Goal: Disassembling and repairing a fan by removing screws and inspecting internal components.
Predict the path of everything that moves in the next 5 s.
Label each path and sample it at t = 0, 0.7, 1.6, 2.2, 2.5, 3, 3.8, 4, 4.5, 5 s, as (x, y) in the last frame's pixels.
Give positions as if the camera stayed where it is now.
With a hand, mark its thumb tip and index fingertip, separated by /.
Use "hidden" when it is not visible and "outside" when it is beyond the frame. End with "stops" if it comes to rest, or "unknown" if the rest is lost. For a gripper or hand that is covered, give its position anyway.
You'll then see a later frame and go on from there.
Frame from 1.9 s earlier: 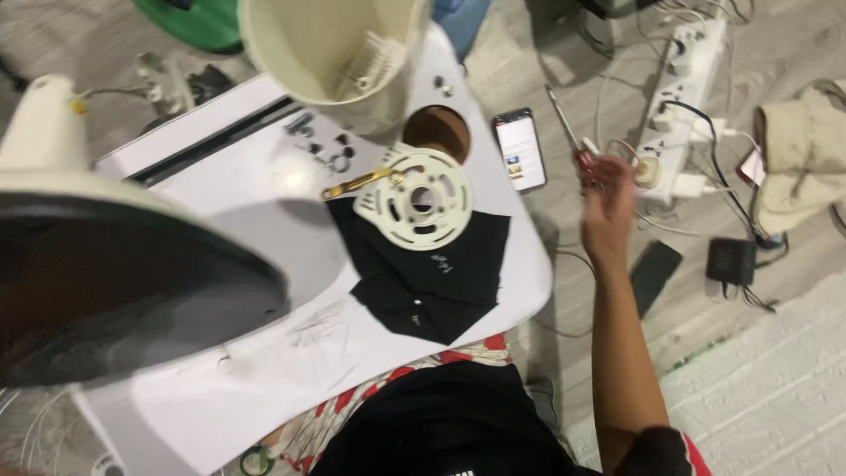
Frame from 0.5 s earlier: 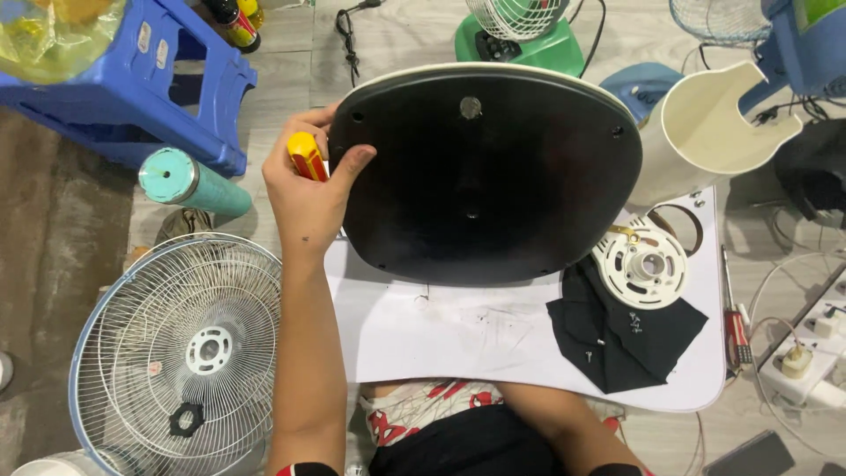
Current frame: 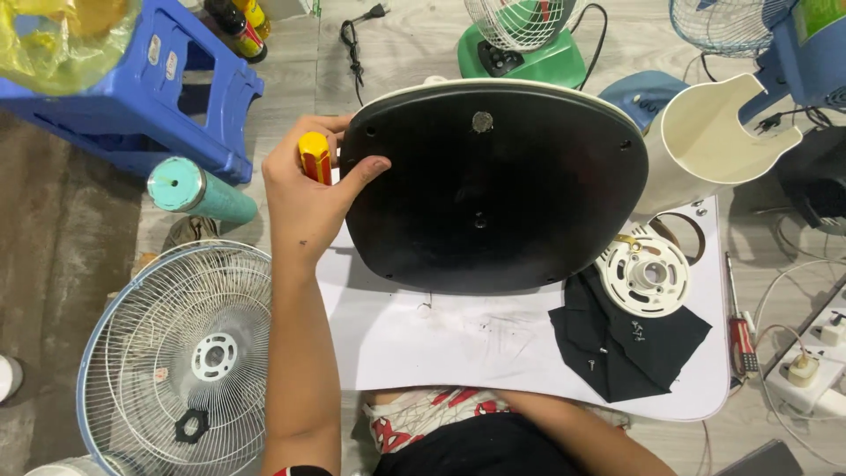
fan base with black underside: (492, 186) (501, 183) (473, 185) (512, 173) (517, 173) (519, 174) (384, 193) (339, 185) (350, 157) (349, 153)
yellow and red screwdriver: (316, 159) (350, 134) (498, 128) (555, 248) (500, 273) (454, 274) (462, 381) (479, 360) (526, 295) (704, 308)
left hand: (398, 160)/(334, 167) (390, 171)/(344, 134) (399, 163)/(396, 78) (438, 157)/(424, 77) (435, 159)/(427, 80) (434, 160)/(428, 81) (295, 157)/(292, 81) (249, 122)/(228, 65) (266, 87)/(239, 42) (234, 77)/(239, 62)
right hand: (444, 417)/(452, 411) (443, 295)/(420, 244) (569, 110)/(603, 81) (607, 347)/(666, 332) (510, 355)/(553, 382) (476, 342)/(494, 372) (493, 450)/(524, 468) (513, 427)/(536, 435) (548, 343)/(583, 334) (710, 252)/(698, 225)

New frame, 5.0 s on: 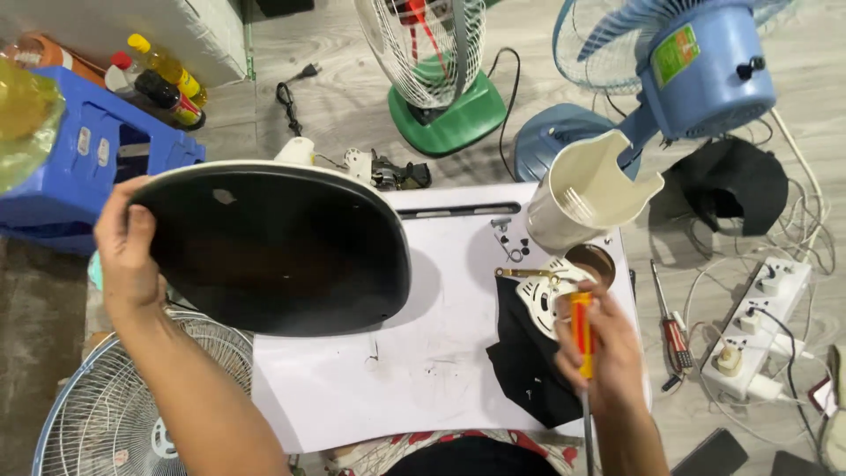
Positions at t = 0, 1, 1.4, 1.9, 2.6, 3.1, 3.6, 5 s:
fan base with black underside: (271, 247) (238, 118) (250, 137) (303, 219) (346, 221) (367, 232) (390, 235) (390, 224)
yellow and red screwdriver: (583, 357) (426, 175) (429, 189) (461, 272) (490, 277) (469, 290) (383, 323) (314, 322)
left hand: (150, 207)/(157, 186) (50, 60)/(103, 83) (76, 93)/(130, 91) (172, 205)/(176, 202) (291, 230)/(221, 171) (293, 228)/(247, 178) (337, 228)/(313, 158) (341, 229)/(312, 160)
right hand: (582, 308)/(573, 283) (371, 148)/(374, 90) (374, 149)/(390, 94) (408, 246)/(424, 196) (472, 244)/(486, 202) (484, 268)/(486, 254) (461, 393)/(428, 359) (290, 362)/(299, 374)

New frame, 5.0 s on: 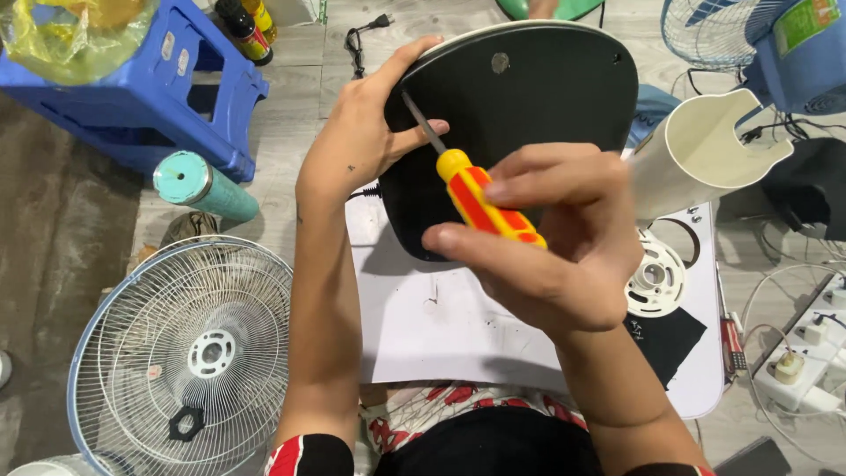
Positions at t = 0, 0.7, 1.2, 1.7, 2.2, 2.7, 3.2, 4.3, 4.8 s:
fan base with black underside: (502, 132) (503, 130) (504, 130) (505, 130) (506, 131) (500, 135) (499, 134) (485, 133) (480, 137)
yellow and red screwdriver: (465, 182) (467, 177) (472, 173) (455, 191) (469, 171) (476, 163) (472, 164) (451, 175) (424, 196)
left hand: (442, 136)/(436, 39) (440, 135)/(434, 39) (441, 134)/(433, 40) (437, 133)/(431, 39) (436, 135)/(430, 40) (436, 137)/(430, 40) (435, 137)/(429, 40) (414, 145)/(415, 44) (417, 156)/(414, 45)
right hand: (419, 235)/(446, 237) (420, 242)/(484, 213) (423, 244)/(457, 228) (410, 272)/(423, 244) (430, 247)/(438, 235) (449, 226)/(467, 213) (438, 232)/(451, 225) (428, 258)/(425, 222) (372, 280)/(376, 261)

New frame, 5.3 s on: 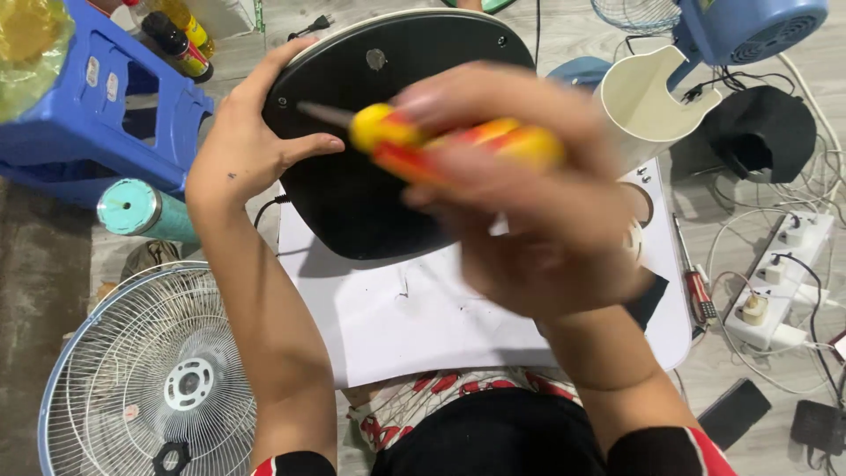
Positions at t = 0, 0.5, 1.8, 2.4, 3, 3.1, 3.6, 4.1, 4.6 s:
fan base with black underside: (399, 132) (399, 143) (407, 142) (405, 139) (401, 144) (401, 144) (399, 150) (395, 152) (392, 150)
yellow and red screwdriver: (403, 136) (632, 271) (522, 275) stops
left hand: (334, 156)/(314, 40) (329, 158)/(304, 32) (335, 160)/(256, 118) (329, 156)/(251, 116) (310, 151)/(244, 114) (310, 151)/(248, 112) (296, 147)/(243, 107) (287, 147)/(237, 105) (270, 138)/(236, 95)
right hand: (408, 186)/(433, 166) (636, 282)/(682, 292) (504, 162)/(546, 106) (508, 158)/(544, 95) (526, 146)/(546, 102) (524, 146)/(544, 99) (526, 158)/(543, 106) (511, 161)/(545, 105) (512, 163)/(540, 104)

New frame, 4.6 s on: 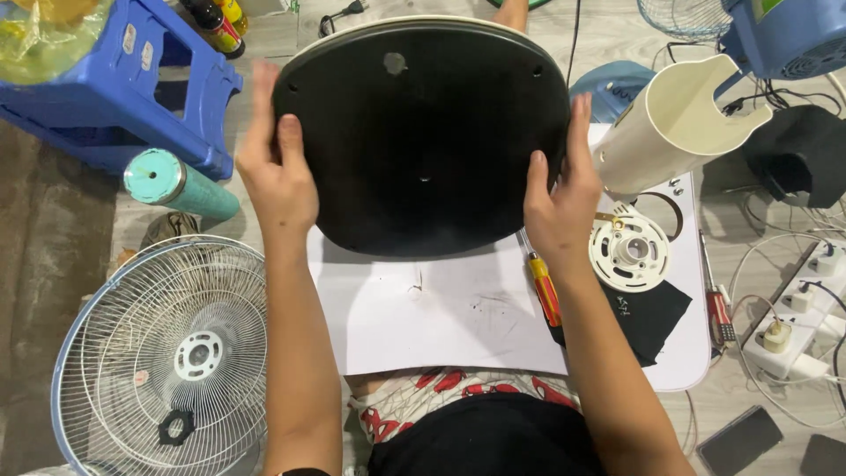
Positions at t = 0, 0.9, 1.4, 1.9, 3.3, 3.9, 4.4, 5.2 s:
fan base with black underside: (419, 138) (429, 137) (446, 122) (472, 129) (472, 119) (473, 120) (443, 136) (438, 128)
yellow and red screwdriver: (539, 275) (539, 275) (593, 266) (569, 223) (470, 154) (471, 163) (794, 106) (672, 116)
left hand: (295, 115)/(263, 68) (337, 100)/(306, 59) (363, 100)/(323, 80) (390, 119)/(363, 67) (387, 114)/(333, 59) (378, 117)/(344, 67) (355, 117)/(321, 74) (352, 113)/(318, 69)
right hand: (542, 161)/(579, 101) (537, 269)/(559, 224) (608, 298)/(617, 263) (620, 266)/(657, 246) (408, 136)/(409, 96) (403, 143)/(412, 108) (687, 67)/(702, 60) (584, 61)/(617, 40)

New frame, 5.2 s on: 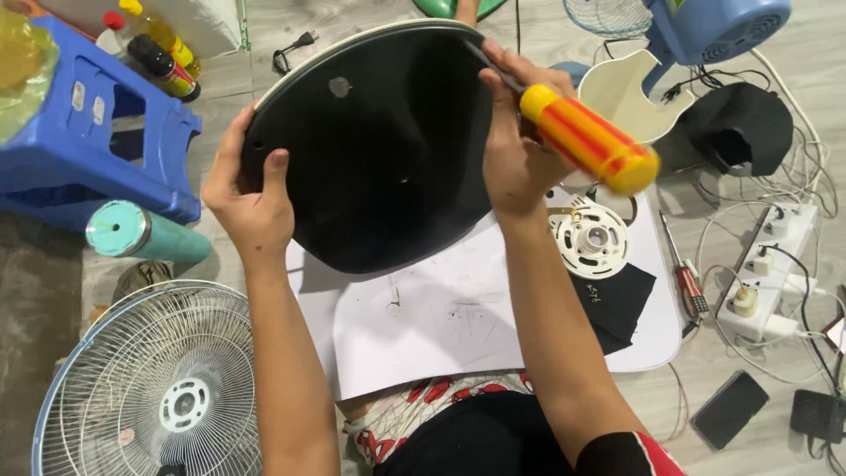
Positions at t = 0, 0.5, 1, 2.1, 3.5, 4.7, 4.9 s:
yellow and red screwdriver: (555, 116) (541, 104) (581, 75) (513, 272) (391, 342) (396, 405) (443, 384)
right hand: (487, 75)/(508, 54) (463, 45)/(487, 53) (475, 51)/(502, 53) (448, 265)/(456, 261) (370, 317)/(366, 312) (382, 363)/(379, 362) (420, 348)/(423, 344)

